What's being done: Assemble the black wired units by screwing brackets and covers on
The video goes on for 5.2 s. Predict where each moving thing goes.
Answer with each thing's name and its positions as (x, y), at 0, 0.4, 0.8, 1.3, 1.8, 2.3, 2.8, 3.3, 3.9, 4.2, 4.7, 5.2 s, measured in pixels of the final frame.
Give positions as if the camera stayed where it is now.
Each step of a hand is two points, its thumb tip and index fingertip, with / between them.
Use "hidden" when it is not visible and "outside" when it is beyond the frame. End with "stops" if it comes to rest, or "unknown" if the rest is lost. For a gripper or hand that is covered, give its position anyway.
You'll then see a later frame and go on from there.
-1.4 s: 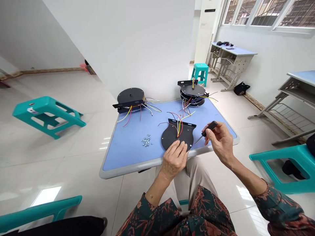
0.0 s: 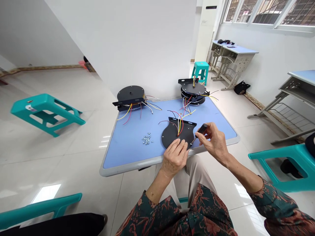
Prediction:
black round wired unit with bracket: (178, 134) (178, 134) (180, 133) (178, 132) (177, 131) (177, 132) (177, 133) (177, 133) (178, 132) (177, 131) (179, 136) (176, 125)
black-handled screwdriver: (200, 132) (200, 132) (197, 131) (198, 130) (196, 132) (195, 131) (194, 132) (194, 133) (195, 132) (196, 132) (214, 131) (190, 112)
left hand: (187, 150)/(190, 144) (189, 151)/(191, 143) (189, 146)/(186, 136) (193, 140)/(191, 141) (193, 141)/(193, 143) (194, 141)/(192, 143) (193, 141)/(191, 145) (191, 141)/(191, 145) (192, 142)/(191, 143) (190, 141)/(192, 142) (175, 150)/(175, 140) (174, 138)/(174, 133)
right hand: (195, 133)/(201, 131) (192, 133)/(196, 131) (190, 134)/(193, 132) (190, 132)/(193, 132) (199, 131)/(189, 127) (193, 130)/(195, 130) (191, 128)/(192, 127) (190, 129)/(196, 131) (194, 129)/(192, 130) (196, 130)/(193, 130) (205, 117)/(206, 120) (188, 113)/(187, 114)

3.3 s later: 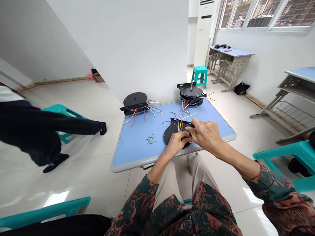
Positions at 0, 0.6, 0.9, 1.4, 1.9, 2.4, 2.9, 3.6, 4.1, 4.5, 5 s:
black round wired unit with bracket: (177, 131) (177, 130) (176, 130) (178, 133) (176, 124) (176, 119) stops
black-handled screwdriver: (190, 129) (191, 128) (192, 128) (210, 128) (189, 113) (187, 111) (187, 111) (190, 107) (187, 104) (182, 105) (182, 105)
left hand: (190, 138)/(190, 142) (191, 139)/(190, 140) (189, 139)/(191, 140) (175, 146)/(175, 137) (175, 137)/(175, 132) (176, 132)/(175, 124) (148, 126)/(149, 126) (153, 129)/(155, 130) (171, 117)/(169, 120) stops
right hand: (188, 126)/(193, 128) (191, 126)/(189, 128) (193, 127)/(191, 128) (201, 116)/(202, 119) (187, 114)/(186, 115) (185, 112)/(185, 110) (185, 112)/(186, 110) (185, 107)/(187, 108) (191, 100)/(189, 103) (187, 100)/(186, 103) (187, 102)/(185, 103)

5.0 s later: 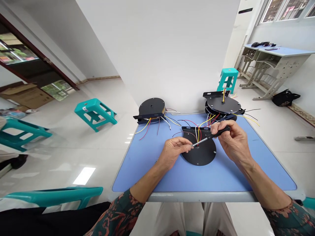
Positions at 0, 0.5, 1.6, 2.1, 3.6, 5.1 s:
black-handled screwdriver: (214, 134) (214, 136) (210, 133) (216, 145) (223, 166) (224, 166)
small silver screw: (192, 146) (192, 146) (189, 143) (197, 154) (199, 164) (200, 164)
left hand: (194, 147)/(191, 145) (194, 147)/(191, 145) (191, 144)/(189, 139) (198, 156)/(198, 153) (185, 139)/(180, 136) (186, 144)/(184, 142)
right hand: (225, 132)/(220, 129) (223, 134)/(219, 131) (214, 133)/(212, 130) (216, 143)/(217, 142) (226, 166)/(227, 163) (228, 165)/(229, 164)

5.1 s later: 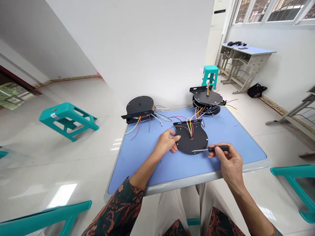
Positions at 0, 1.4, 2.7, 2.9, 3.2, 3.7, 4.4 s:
black-handled screwdriver: (213, 149) (211, 144) (213, 141) (215, 135) (221, 127) (220, 125) (221, 114)
small silver screw: (193, 151) (193, 151) (194, 145) (196, 139) (201, 131) hidden hidden
left hand: (179, 137)/(176, 136) (190, 149)/(192, 151) (192, 144)/(194, 147) (194, 137)/(196, 141) (198, 130)/(201, 133) (200, 128)/(203, 131) (179, 127)/(179, 126)
right hand: (216, 148)/(216, 147) (214, 140)/(214, 142) (216, 139)/(214, 140) (220, 132)/(217, 134) (223, 123)/(217, 125) (214, 120)/(210, 126) (213, 112)/(212, 114)

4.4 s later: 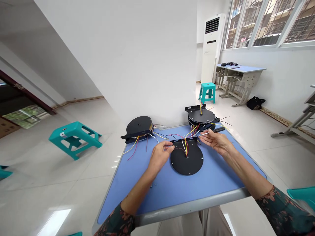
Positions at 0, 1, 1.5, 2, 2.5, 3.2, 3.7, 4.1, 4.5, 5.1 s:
black round wired unit with bracket: (187, 157) (187, 157) (187, 156) (188, 157) (188, 161) (190, 163) stops
black-handled screwdriver: (214, 131) (211, 133) (210, 133) (209, 134) (207, 135) stops
left hand: (173, 146)/(173, 145) (176, 154)/(171, 150) (173, 159)/(170, 151) (176, 149)/(172, 144) (177, 154)/(169, 147) (178, 155)/(169, 145) (189, 181)/(175, 155) (194, 183)/(183, 161) (192, 183)/(184, 163) (194, 185)/(182, 161)
right hand: (206, 129)/(205, 132) (204, 132)/(203, 136) (202, 134)/(201, 137) (200, 135)/(199, 139) (198, 136)/(197, 141) (197, 137)/(196, 142) (197, 137)/(196, 142) (197, 137)/(196, 142) stops

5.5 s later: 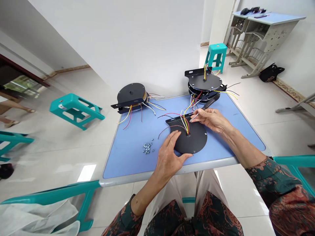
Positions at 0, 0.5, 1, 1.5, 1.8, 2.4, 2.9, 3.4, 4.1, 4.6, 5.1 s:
black-handled screwdriver: (208, 104) (207, 104) (211, 107) (217, 135) (208, 106) (204, 99) (204, 101) (205, 101) (212, 131) (213, 143) (213, 146)
small silver screw: hidden hidden hidden hidden hidden hidden hidden hidden (195, 147) (196, 152) (196, 154)
left hand: (189, 152)/(182, 132) (190, 154)/(187, 138) (190, 152)/(187, 138) (191, 152)/(187, 138) (191, 153)/(187, 138) (190, 153)/(188, 139) (192, 158)/(192, 140) (192, 155)/(190, 139) stops
right hand: (197, 109)/(196, 115) (196, 109)/(196, 115) (201, 111)/(200, 114) (203, 139)/(201, 139) (200, 110)/(198, 114) (196, 105)/(193, 107) (195, 107)/(193, 110) (197, 106)/(194, 110) (202, 136)/(199, 138) (199, 149)/(198, 150) (200, 152)/(198, 152)

